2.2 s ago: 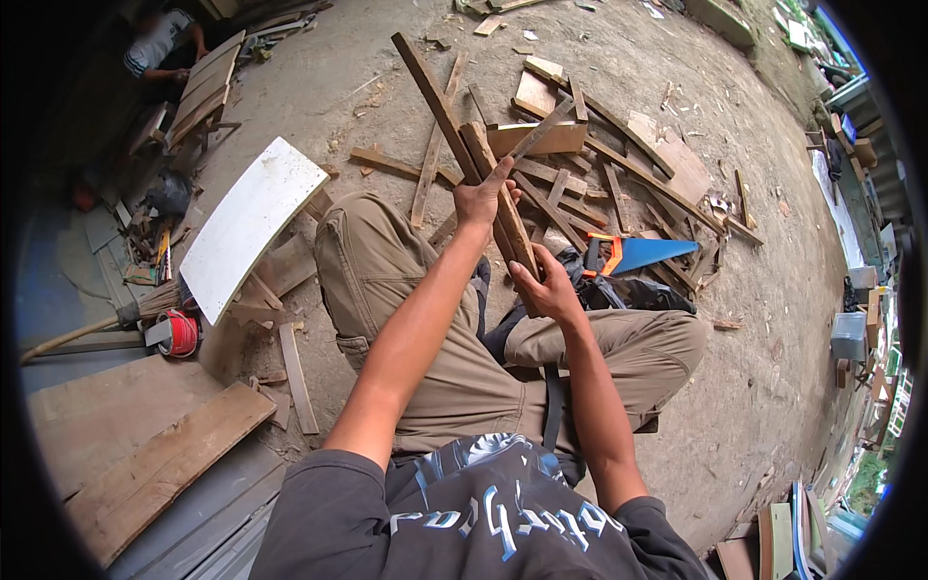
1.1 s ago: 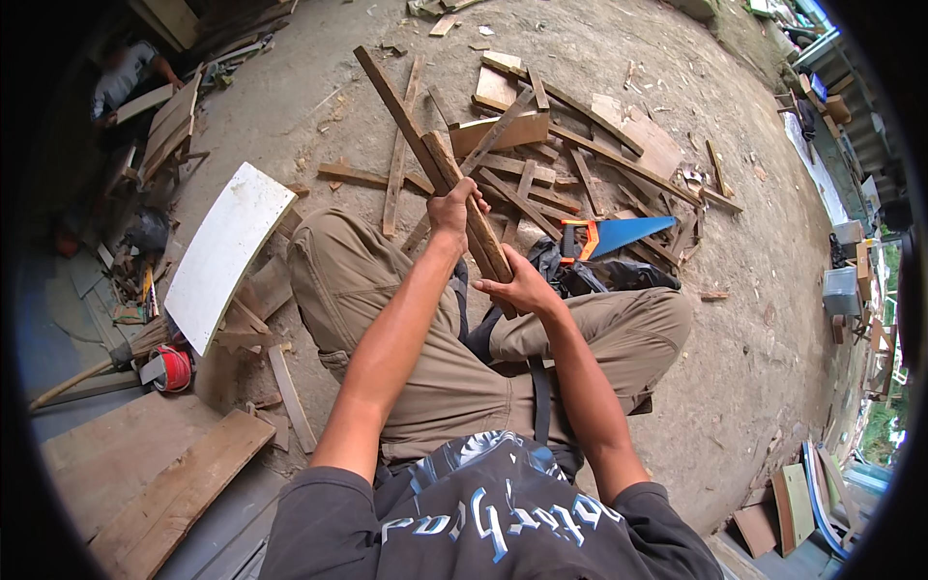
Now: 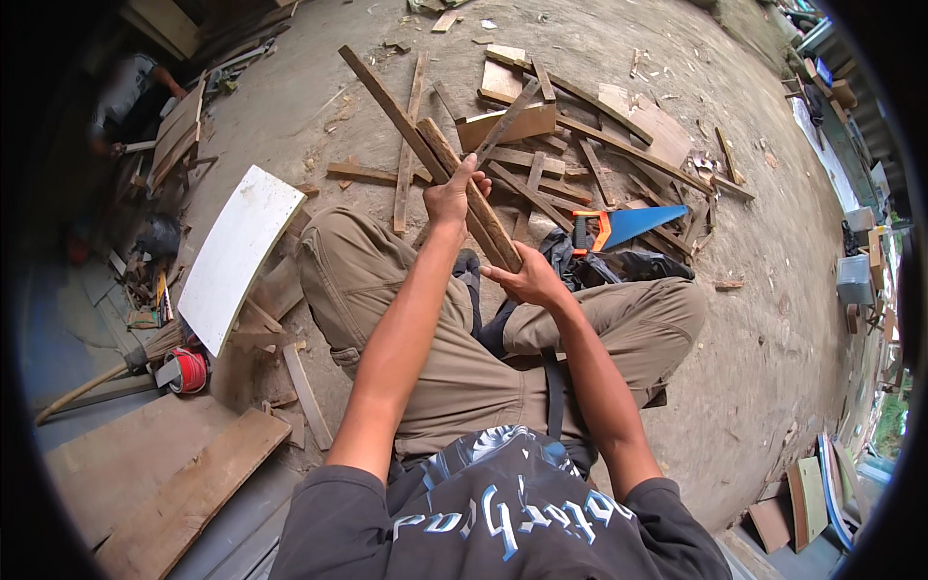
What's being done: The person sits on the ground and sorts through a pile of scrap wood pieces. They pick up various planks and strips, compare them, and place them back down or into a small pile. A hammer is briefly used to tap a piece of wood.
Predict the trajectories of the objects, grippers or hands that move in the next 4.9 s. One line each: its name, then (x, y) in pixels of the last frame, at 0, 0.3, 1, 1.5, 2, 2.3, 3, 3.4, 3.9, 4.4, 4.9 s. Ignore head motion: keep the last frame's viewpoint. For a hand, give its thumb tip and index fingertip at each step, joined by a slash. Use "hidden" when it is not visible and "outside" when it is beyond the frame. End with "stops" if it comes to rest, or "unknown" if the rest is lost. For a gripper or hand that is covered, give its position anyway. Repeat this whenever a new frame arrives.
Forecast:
short thick wood strip: (470, 196) (475, 191) (409, 189) (480, 218) (523, 175) (470, 191) (448, 209) (459, 204) (458, 195) (486, 203) (481, 204)
long brown wood strip: (415, 144) (427, 147) (594, 184) stops
short dark wood slat: (531, 196) (531, 196) (531, 196) (531, 196) (531, 196) (531, 196) (521, 186) (520, 178) (545, 168) (519, 188) (519, 188)
left hand: (473, 158)/(473, 172) (455, 153)/(478, 176) (407, 184)/(418, 189) (494, 210)/(488, 215) (539, 205)/(524, 204) (478, 199)/(477, 203) (454, 220)/(455, 218) (464, 215)/(464, 214) (451, 199)/(460, 204) (482, 206)/(482, 209) (481, 213)/(477, 214)
right hand: (484, 272)/(499, 262) (485, 260)/(499, 258) (564, 213)/(559, 229) (568, 217)/(576, 226) (523, 248)/(535, 237) (531, 231)/(546, 219) (535, 227)/(545, 203) (538, 208)/(542, 202) (552, 175)/(555, 182) (591, 221)/(599, 226) (548, 206)/(553, 220)

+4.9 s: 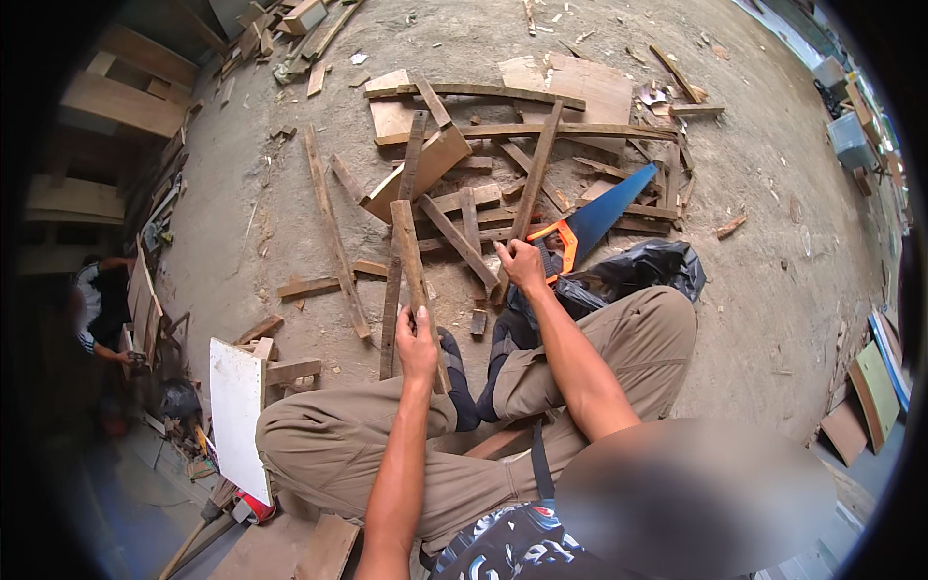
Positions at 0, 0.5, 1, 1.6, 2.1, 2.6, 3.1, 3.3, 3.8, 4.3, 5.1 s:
short thick wood strip: (419, 294) (412, 301) (410, 302) (394, 247) (399, 264) (391, 277) (383, 296) (384, 292) (385, 270) (349, 262) (370, 260)
long brown wood strip: (534, 186) (534, 186) (534, 186) (522, 201) (521, 187) (522, 206) stops
short dark wood slat: (457, 242) (457, 227) (491, 206) (491, 219) stops
dark weathered wood strip: (515, 94) (515, 94) (515, 94) (515, 94) (515, 94) (515, 94) (498, 92) (494, 83) (495, 99) (516, 117) (514, 107)
left hand: (420, 308)/(421, 303) (415, 313)/(425, 315) (413, 314)/(425, 324) (391, 263)/(408, 276) (401, 275)/(410, 282) (395, 297)/(401, 299) (382, 312)/(398, 317) (383, 309)/(399, 316) (383, 285)/(402, 293) (342, 270)/(370, 276) (360, 265)/(386, 273)
right hand: (498, 244)/(510, 253) (482, 270)/(492, 252) (508, 238)/(532, 234) (501, 242)/(514, 241) (511, 235)/(533, 224) (520, 147)/(535, 124) (567, 111)/(572, 98) (561, 94)/(567, 83) (562, 124)/(587, 148) (565, 145)/(581, 173) (511, 181)/(515, 173)

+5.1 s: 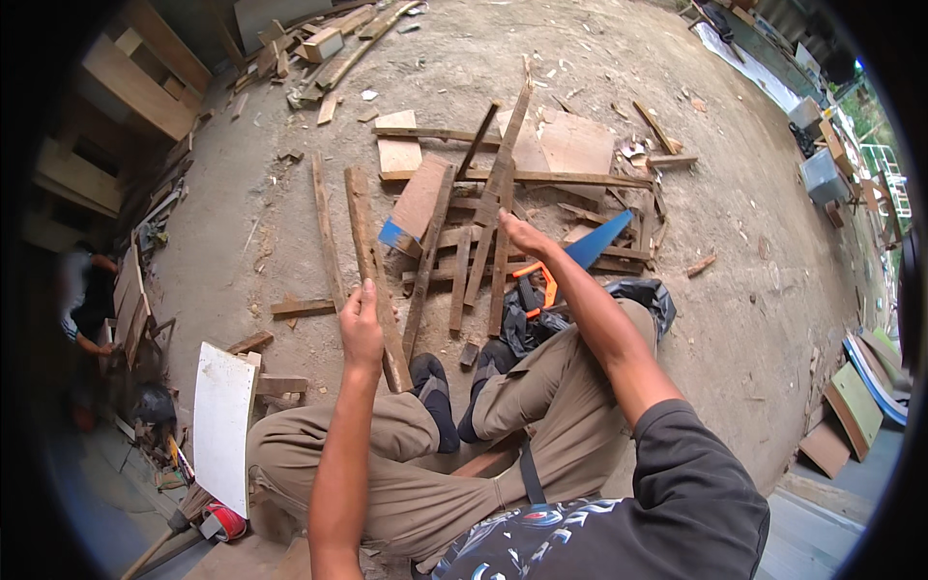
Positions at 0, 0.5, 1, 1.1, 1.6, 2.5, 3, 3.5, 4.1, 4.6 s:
short thick wood strip: (374, 280) (365, 294) (358, 296) (361, 313) (394, 325) (417, 325) (423, 325) stops
long brown wood strip: (502, 254) (498, 247) (506, 224) (512, 238) (435, 238) (410, 284) (414, 288) (417, 289) (418, 285) (413, 281)
dark weathered wood strip: (503, 157) (490, 178) stops
left hand: (366, 283)/(387, 293) (361, 295)/(379, 309) (352, 299)/(370, 309) (354, 312)/(373, 317) (390, 331)/(404, 325) (422, 332)/(416, 325) (425, 332)/(421, 331) (429, 336)/(428, 336) stops
right hand: (495, 224)/(498, 218) (483, 300)/(501, 292) (510, 245)/(496, 254) (518, 247)/(500, 255) (473, 325)/(455, 329) (441, 353)/(436, 347) (440, 353)/(437, 348) (441, 356)/(441, 349) stops

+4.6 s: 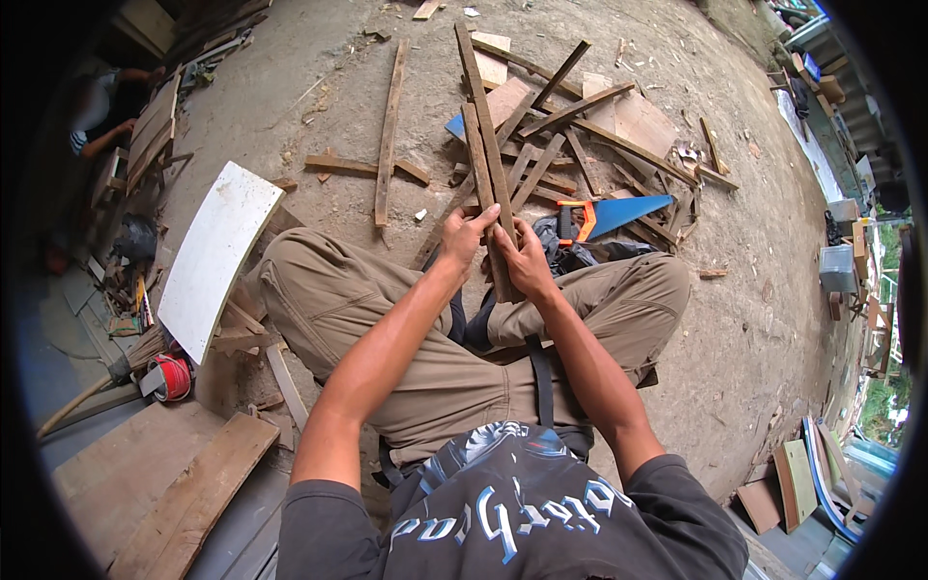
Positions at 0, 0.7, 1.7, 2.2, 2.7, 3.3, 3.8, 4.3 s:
short thick wood strip: (486, 203) (428, 218) (429, 182) (429, 183) (425, 197) (401, 186) (422, 190) (422, 190)
long brown wood strip: (492, 157) (421, 179) (409, 99) (404, 129) (393, 156) (437, 129) (448, 223) (438, 198)
left hand: (494, 206)/(490, 209) (438, 175)/(438, 181) (462, 184)/(448, 185) (458, 172)/(457, 187) (436, 175)/(440, 173) (392, 158)/(354, 162) (507, 235)/(505, 203) (455, 209)/(426, 210)
right hand: (497, 229)/(496, 224) (528, 211)/(471, 226) (457, 283)/(475, 242) (468, 268)/(481, 242) (485, 236)/(477, 245) (499, 212)/(511, 207) (587, 180)/(557, 199) (554, 227)/(570, 226)

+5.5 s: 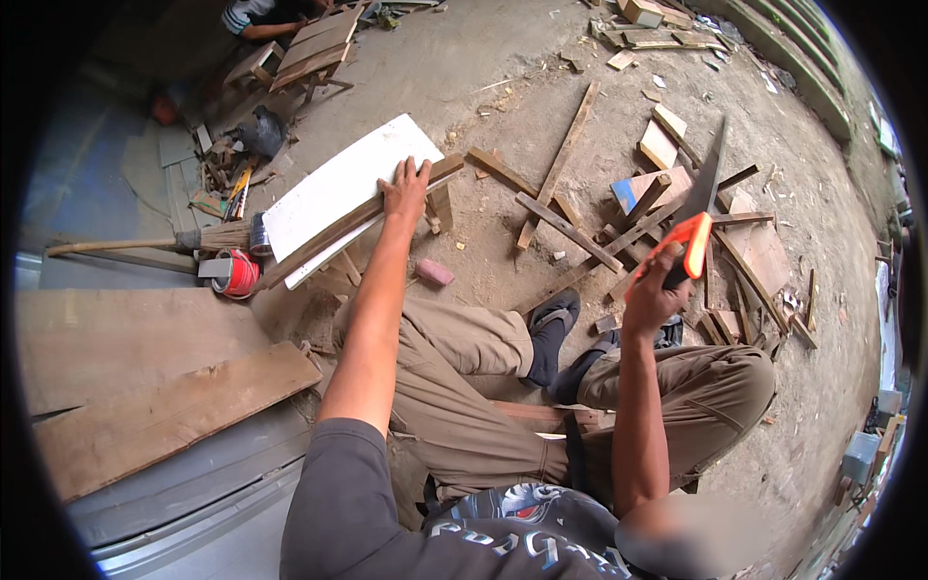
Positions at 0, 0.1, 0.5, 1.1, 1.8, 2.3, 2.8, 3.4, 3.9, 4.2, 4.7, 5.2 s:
long brown wood strip: (360, 219) (363, 227) (422, 251) (434, 279) (421, 270) (419, 262) (424, 269) (437, 273) (432, 273) (424, 268) (425, 254) (425, 254)
blue handsaw with orange handle: (697, 210) (656, 201) (657, 201) (629, 195) (621, 211) (594, 243) (574, 227) stops
white-topped wooden stool: (349, 196) (355, 201) (412, 217) (438, 233) (440, 230) (434, 236) (442, 234) stops
rough wood piece with pointed end: (412, 155) (412, 155) (412, 155) (412, 155) (412, 155) (412, 155) (412, 155) (417, 159) (436, 149) (487, 121) (581, 141) (594, 216)
left hand: (410, 195)/(427, 162) (418, 201)/(436, 167) (484, 232)/(507, 200) (496, 278)/(525, 252) (529, 239)/(525, 217) (525, 232)/(513, 206) (454, 222)/(432, 203) (448, 236)/(432, 213) (447, 236)/(433, 213) (450, 227)/(437, 208) (500, 203)/(460, 165) (593, 258)/(585, 233)
right hand: (674, 246)/(658, 255) (651, 242)/(636, 252) (635, 239)/(624, 249) (628, 242)/(619, 245) (637, 250)/(619, 267) (590, 265)/(592, 274) (559, 184)/(567, 187) (452, 167)/(449, 160) (451, 143)/(451, 151) (516, 89)/(506, 95) (650, 119)/(635, 115) (639, 201)/(619, 203)

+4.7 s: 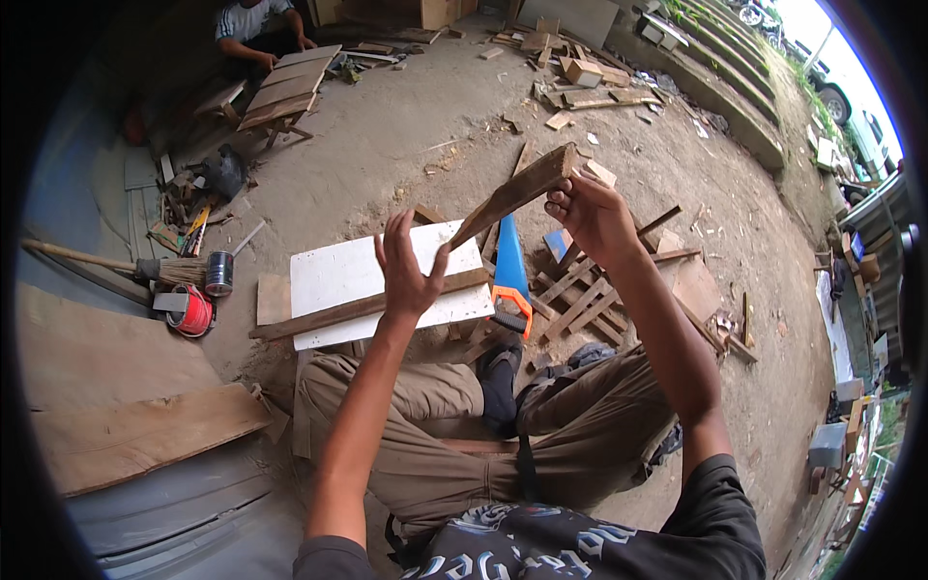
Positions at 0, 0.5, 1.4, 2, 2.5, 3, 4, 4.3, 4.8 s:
rough wood piece with pointed end: (513, 194) (557, 273) (568, 343) (775, 361) (757, 382) (729, 375) (476, 332) (481, 327) (479, 320)
wooden-handled hammer: hidden hidden hidden (717, 432) (647, 439) (682, 439) (546, 354) (506, 333) (488, 315)
left hand: (443, 250)/(410, 216) (526, 295)/(517, 274) (543, 338)/(543, 343) (723, 321)/(717, 319) (699, 341)/(689, 344) (677, 315)/(670, 318) (470, 331)/(469, 351) (480, 321)/(475, 346) (479, 320)/(472, 344)
right hand: (572, 173)/(559, 170) (563, 242)/(546, 245) (643, 310)/(646, 304) (695, 395)/(699, 400) (582, 431)/(595, 439) (599, 424)/(595, 428) (516, 373)/(518, 382) (518, 361)/(520, 371) (531, 345)/(530, 358)

